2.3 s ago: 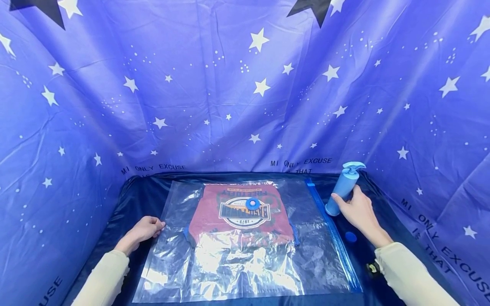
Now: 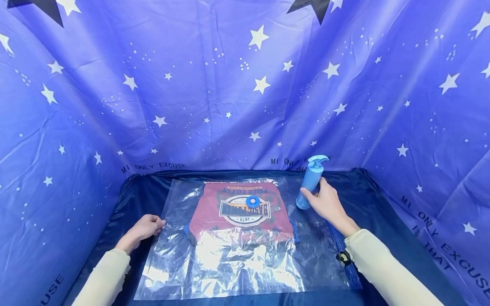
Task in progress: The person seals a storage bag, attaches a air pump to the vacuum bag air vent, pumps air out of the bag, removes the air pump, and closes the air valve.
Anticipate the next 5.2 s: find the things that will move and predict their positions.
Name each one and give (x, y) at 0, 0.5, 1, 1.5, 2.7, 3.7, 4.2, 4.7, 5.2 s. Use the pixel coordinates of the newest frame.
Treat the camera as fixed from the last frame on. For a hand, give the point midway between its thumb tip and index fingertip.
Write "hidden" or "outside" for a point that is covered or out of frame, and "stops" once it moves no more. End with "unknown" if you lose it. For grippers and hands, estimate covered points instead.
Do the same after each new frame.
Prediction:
blue hand air pump: (310, 183) (304, 182) (295, 181) (283, 180) (255, 179) stops
left hand: (167, 227) (167, 227) (167, 227) (167, 227) (167, 227) (234, 194) (258, 191) stops
right hand: (315, 186) (309, 186) (299, 185) (287, 183) (259, 180) (254, 183) (254, 182) (256, 169) (254, 168)

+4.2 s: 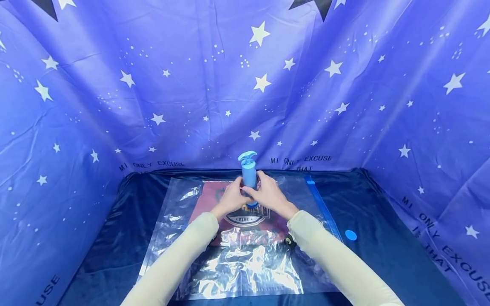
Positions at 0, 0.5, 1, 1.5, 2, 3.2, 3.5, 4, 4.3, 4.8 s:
right hand: (254, 182) (255, 169) (253, 168) (255, 167) stops

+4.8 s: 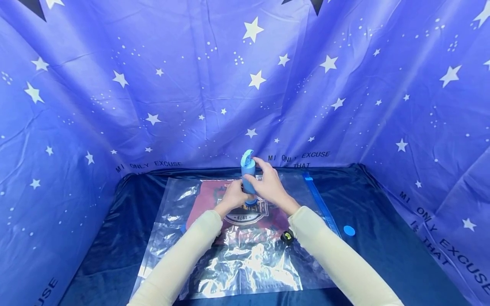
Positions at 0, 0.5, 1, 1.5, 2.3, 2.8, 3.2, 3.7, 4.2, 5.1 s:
left hand: (259, 193) (260, 192) (259, 192) (259, 192) (261, 191) (261, 182) stops
right hand: (254, 166) (254, 165) (251, 166) (251, 167) (252, 173) (254, 172) (253, 157) (252, 157) (253, 147) (255, 109)

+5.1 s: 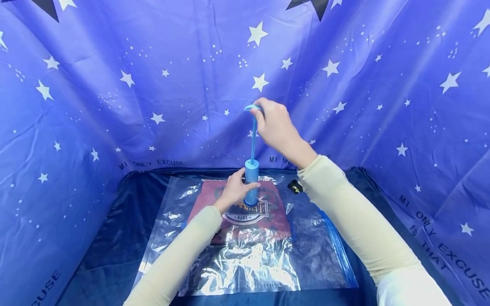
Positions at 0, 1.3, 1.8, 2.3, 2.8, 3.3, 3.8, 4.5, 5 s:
right hand: (257, 111) (259, 114) (256, 158) (260, 107) (256, 154) (256, 127) (254, 133) (255, 115) (254, 148)

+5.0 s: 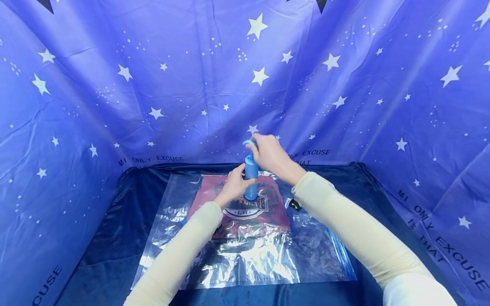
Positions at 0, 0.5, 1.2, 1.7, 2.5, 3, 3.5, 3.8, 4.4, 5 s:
right hand: (254, 143) (254, 120) (254, 148) (256, 115) (254, 151) (256, 102) (254, 150) (255, 141) (256, 113) (256, 147)

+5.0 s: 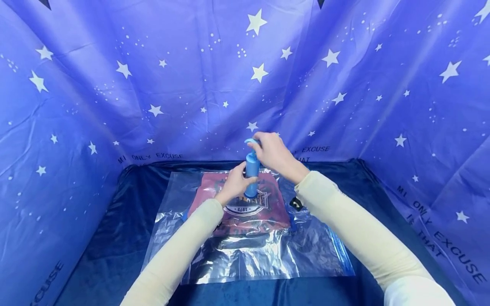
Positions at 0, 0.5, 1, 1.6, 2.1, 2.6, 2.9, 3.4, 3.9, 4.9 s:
right hand: (256, 143) (258, 101) (255, 151) (257, 99) (254, 149) (256, 104) (256, 106) (255, 149) (255, 103) (254, 147)

